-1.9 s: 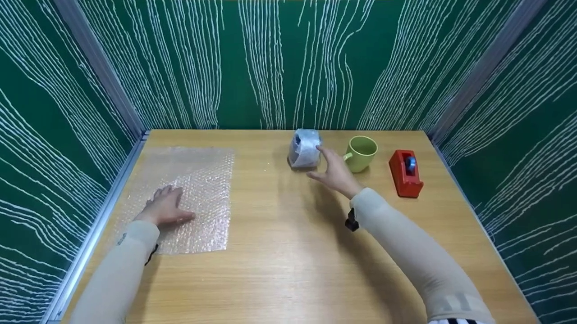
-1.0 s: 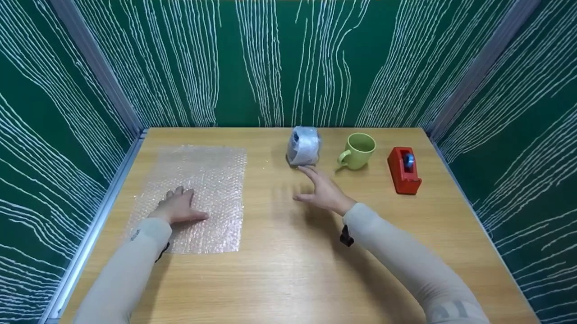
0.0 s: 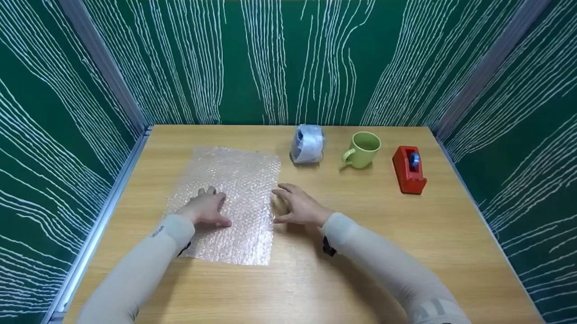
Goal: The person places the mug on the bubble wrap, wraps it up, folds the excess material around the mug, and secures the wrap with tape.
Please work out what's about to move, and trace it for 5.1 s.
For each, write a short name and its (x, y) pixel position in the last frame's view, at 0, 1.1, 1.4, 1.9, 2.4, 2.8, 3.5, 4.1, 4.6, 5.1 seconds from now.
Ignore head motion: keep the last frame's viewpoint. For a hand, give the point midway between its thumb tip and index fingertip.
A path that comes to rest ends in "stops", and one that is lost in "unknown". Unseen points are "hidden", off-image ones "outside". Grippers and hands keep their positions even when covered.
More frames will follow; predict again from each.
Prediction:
clear bubble wrap sheet: (227, 203) (226, 211) (229, 217) (244, 227) (261, 234) (274, 231) (301, 223) stops
left hand: (240, 208) (194, 219) (195, 213) (214, 203) (242, 198) (248, 189) (257, 196) (259, 200) (259, 201) (266, 199)
right hand: (285, 204) (287, 187) (292, 200) (300, 210) (299, 206) (310, 207) (337, 204) (348, 190) (361, 162) (379, 146)

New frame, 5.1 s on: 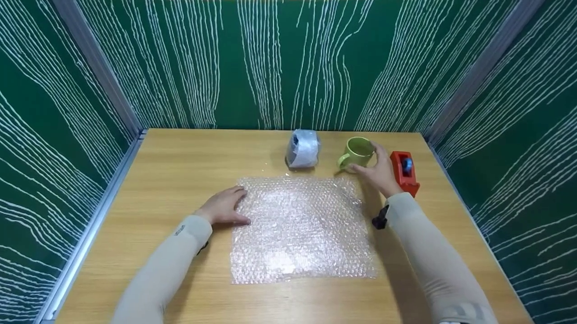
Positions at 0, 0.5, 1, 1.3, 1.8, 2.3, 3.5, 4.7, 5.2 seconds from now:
green mug: (358, 154) (358, 154) (358, 154) (357, 154) (358, 154) (351, 155) (315, 186) (303, 207) (303, 208)
right hand: (373, 151) (377, 150) (374, 148) (373, 147) (371, 147) (366, 149) (330, 179) (317, 199) (317, 200)

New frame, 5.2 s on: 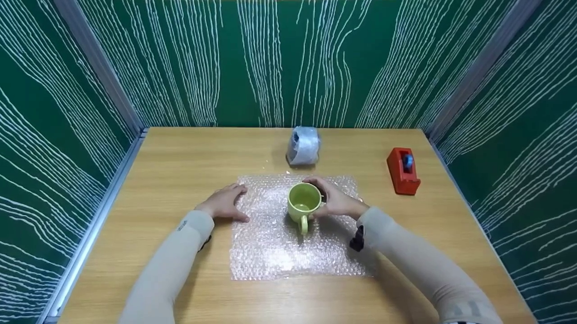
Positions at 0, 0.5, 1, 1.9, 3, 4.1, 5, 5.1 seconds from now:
left hand: (261, 201) (261, 202) (257, 181) (258, 166) (289, 167) (319, 197) (304, 186) (305, 186)

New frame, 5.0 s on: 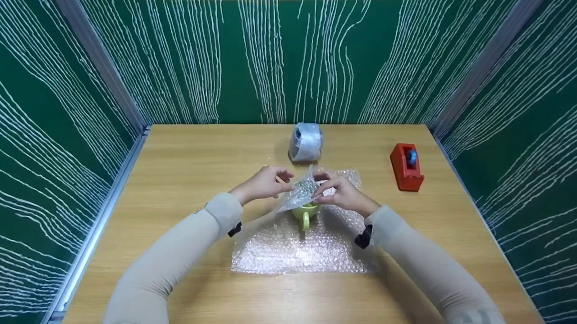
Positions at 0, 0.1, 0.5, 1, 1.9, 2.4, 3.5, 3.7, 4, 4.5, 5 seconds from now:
right hand: (326, 198) (326, 199) (327, 201) (334, 191) (352, 223) (360, 244) (361, 233) (364, 223) (362, 210) (361, 206) (349, 201)

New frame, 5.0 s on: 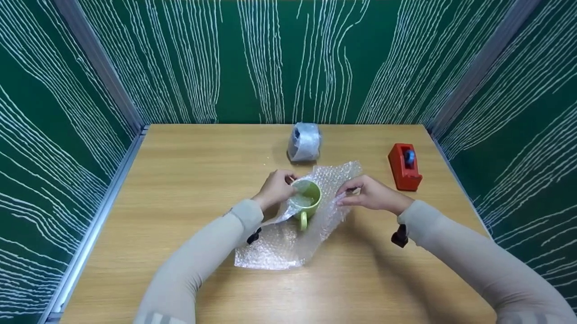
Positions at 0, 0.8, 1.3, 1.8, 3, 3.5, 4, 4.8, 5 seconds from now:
left hand: (308, 185) (313, 183) (320, 201) (326, 206) (315, 197) (307, 177) (307, 180) stops
right hand: (347, 201) (328, 188) (323, 185) (322, 183) (330, 186) (316, 177) (312, 182) stops

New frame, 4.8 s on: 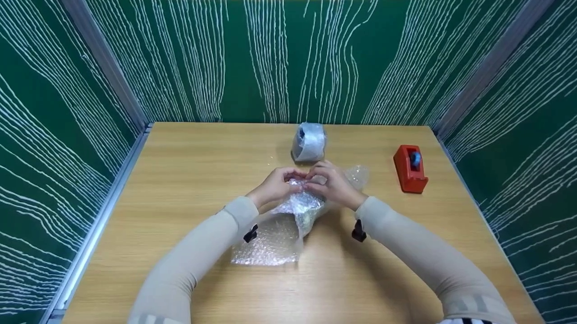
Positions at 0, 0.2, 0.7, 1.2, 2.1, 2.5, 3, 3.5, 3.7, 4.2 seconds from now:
right hand: (317, 182) (319, 186) (321, 203) (320, 205) (320, 210) (331, 199) (335, 197) (330, 195) (330, 191) (331, 184)

